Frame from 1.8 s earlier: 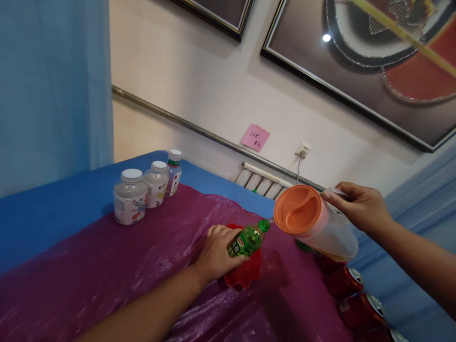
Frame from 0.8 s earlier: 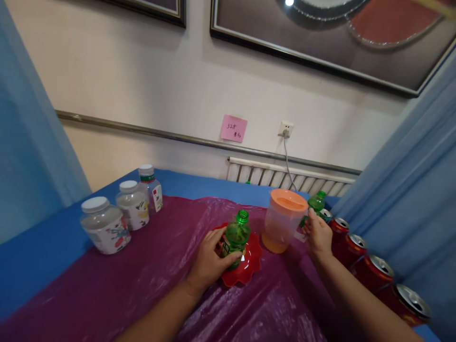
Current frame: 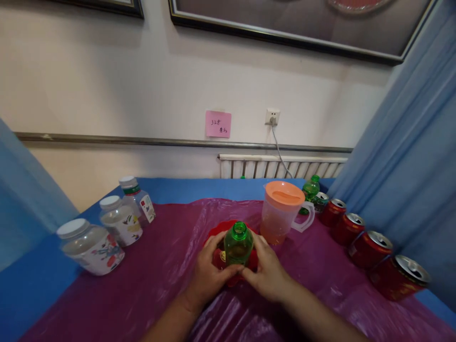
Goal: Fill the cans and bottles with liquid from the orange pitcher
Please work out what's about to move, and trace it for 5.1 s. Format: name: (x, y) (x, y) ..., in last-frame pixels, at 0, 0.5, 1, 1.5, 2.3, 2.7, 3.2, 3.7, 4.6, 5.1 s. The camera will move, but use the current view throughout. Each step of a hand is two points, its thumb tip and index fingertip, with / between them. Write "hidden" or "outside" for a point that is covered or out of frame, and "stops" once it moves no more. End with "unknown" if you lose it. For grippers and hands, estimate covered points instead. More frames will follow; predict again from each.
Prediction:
green plastic bottle: (237, 245) (286, 248) (331, 213) (319, 203) (321, 209) stops
clear bottle with pink and blue picture label: (93, 249) (93, 249) (93, 249) (93, 249) (93, 249) (93, 249) (93, 249) (145, 244) (228, 237) (229, 239)
white bottle cap: (72, 228) (72, 228) (72, 228) (72, 228) (72, 228) (72, 228) (72, 228) (136, 234) (258, 246) (260, 247)
left hand: (243, 263)/(230, 232) (230, 248)/(227, 229) (231, 241)/(228, 229) (228, 241)/(228, 232) (210, 239)/(210, 228) (174, 216)/(169, 210) (112, 254)/(44, 259) unknown
right hand: (239, 269)/(240, 229) (278, 268)/(284, 244) (320, 218)/(333, 215) (309, 209)/(321, 208) outside outside outside outside (253, 253)/(258, 242) (257, 255)/(256, 250)

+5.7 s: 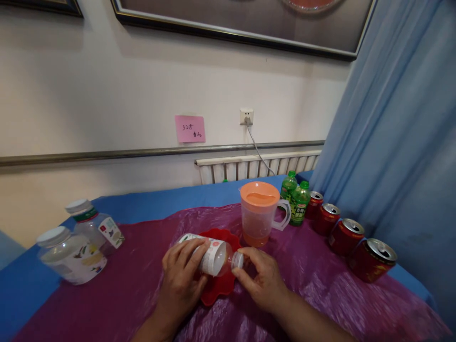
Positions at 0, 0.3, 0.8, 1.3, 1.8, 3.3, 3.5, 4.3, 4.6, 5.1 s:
clear pitcher with orange lid: (258, 213) (258, 213) (258, 213) (258, 213) (258, 213) (258, 213) (258, 213) (258, 210) (255, 213) (244, 214)
clear bottle with pink and blue picture label: (209, 256) (209, 256) (211, 256) (211, 255) (211, 256) (199, 254) (200, 253) (200, 256) (202, 257) (202, 261)
white bottle cap: (237, 261) (237, 263) (239, 260) (239, 259) (239, 259) (263, 282) (265, 285) stops
left hand: (202, 264)/(209, 245) (202, 265)/(209, 245) (204, 266)/(211, 245) (204, 266)/(212, 244) (203, 267)/(212, 244) (210, 259)/(199, 242) (211, 261)/(199, 241) (211, 267)/(199, 246) (213, 271)/(200, 246) (215, 272)/(203, 249)
right hand: (236, 269)/(235, 259) (236, 272)/(236, 257) (238, 274)/(240, 244) (241, 274)/(237, 248) (242, 272)/(239, 247) (268, 289)/(265, 276) (283, 249)/(289, 234) (270, 180)/(282, 191) (251, 180)/(274, 187) (227, 190)/(258, 188)

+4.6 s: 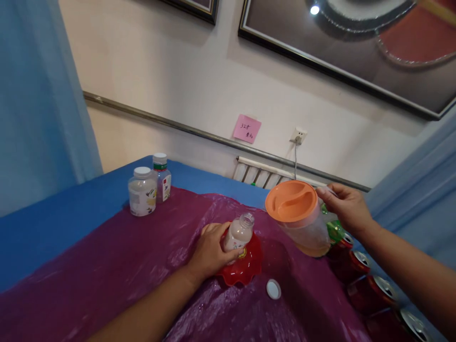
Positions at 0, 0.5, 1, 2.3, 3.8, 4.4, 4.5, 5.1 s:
clear pitcher with orange lid: (301, 219) (296, 215) (295, 214) (303, 208) stops
right hand: (315, 189)/(329, 204) (300, 188)/(319, 198) (294, 190)/(313, 198) (305, 182)/(324, 192) stops

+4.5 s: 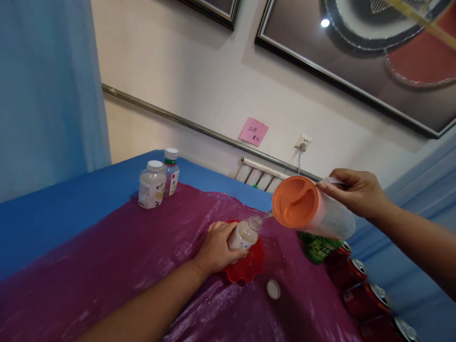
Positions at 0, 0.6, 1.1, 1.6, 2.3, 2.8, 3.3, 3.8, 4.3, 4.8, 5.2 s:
clear pitcher with orange lid: (314, 209) (314, 209) (311, 210) (312, 210) (307, 213) (293, 221) (292, 218) stops
clear bottle with pink and blue picture label: (244, 236) (244, 236) (244, 236) (244, 236) (244, 236) (242, 234) (239, 227) (245, 233) (246, 234) (249, 240) (250, 242)
white bottle cap: (274, 290) (274, 290) (274, 290) (274, 290) (274, 290) (274, 290) (274, 290) (274, 290) (272, 282) (282, 242) (268, 234)
left hand: (247, 252)/(242, 228) (247, 252)/(243, 227) (248, 252)/(243, 228) (247, 252)/(243, 231) (248, 253)/(243, 231) (245, 246)/(240, 224) (246, 234)/(237, 220) (248, 243)/(241, 222) (248, 246)/(243, 224) (249, 253)/(248, 228) (250, 256)/(252, 232)
right hand: (317, 184)/(336, 195) (315, 184)/(334, 195) (312, 185)/(334, 195) (312, 184)/(334, 195) (308, 189)/(326, 197) (316, 198)/(321, 215) unknown

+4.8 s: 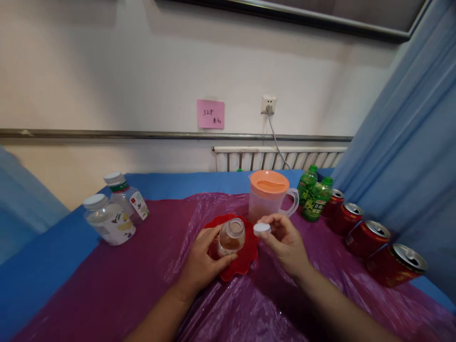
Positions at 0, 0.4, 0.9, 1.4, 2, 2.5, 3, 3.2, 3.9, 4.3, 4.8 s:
white bottle cap: (261, 229) (242, 229) (242, 236) (240, 234) (241, 234) (242, 237) (238, 235) (240, 236) (235, 223) (238, 227) (235, 232)
left hand: (233, 253)/(226, 227) (234, 256)/(230, 231) (238, 263)/(232, 235) (237, 262)/(230, 234) (236, 262)/(231, 235) (238, 264)/(231, 237) (236, 263)/(230, 235) (237, 263)/(231, 235) (233, 254)/(225, 230) stops
right hand: (258, 234)/(264, 227) (242, 239)/(246, 228) (242, 246)/(235, 228) (239, 248)/(238, 224) (243, 246)/(236, 225) (242, 247)/(241, 230) (246, 247)/(241, 220) (241, 248)/(245, 222) (247, 248)/(251, 213) (241, 258)/(246, 225) (236, 242)/(238, 226)

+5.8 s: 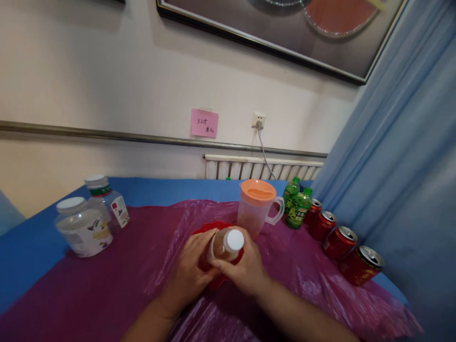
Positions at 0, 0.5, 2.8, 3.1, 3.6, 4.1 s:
clear bottle with pink and blue picture label: (224, 247) (315, 230) stops
white bottle cap: (234, 240) (328, 211) (322, 212) stops
clear bottle with yellow picture label: (84, 228) (84, 228) (81, 234) (118, 225) (221, 241) (215, 242)
left hand: (223, 264)/(217, 232) (214, 247)/(214, 230) (110, 234)/(76, 237) (133, 229)/(108, 229) (209, 251)/(216, 227) (205, 256)/(213, 231)
right hand: (214, 262)/(227, 232) (310, 220)/(321, 220) outside outside/(198, 341) (243, 241)/(243, 236) (243, 255)/(235, 240)

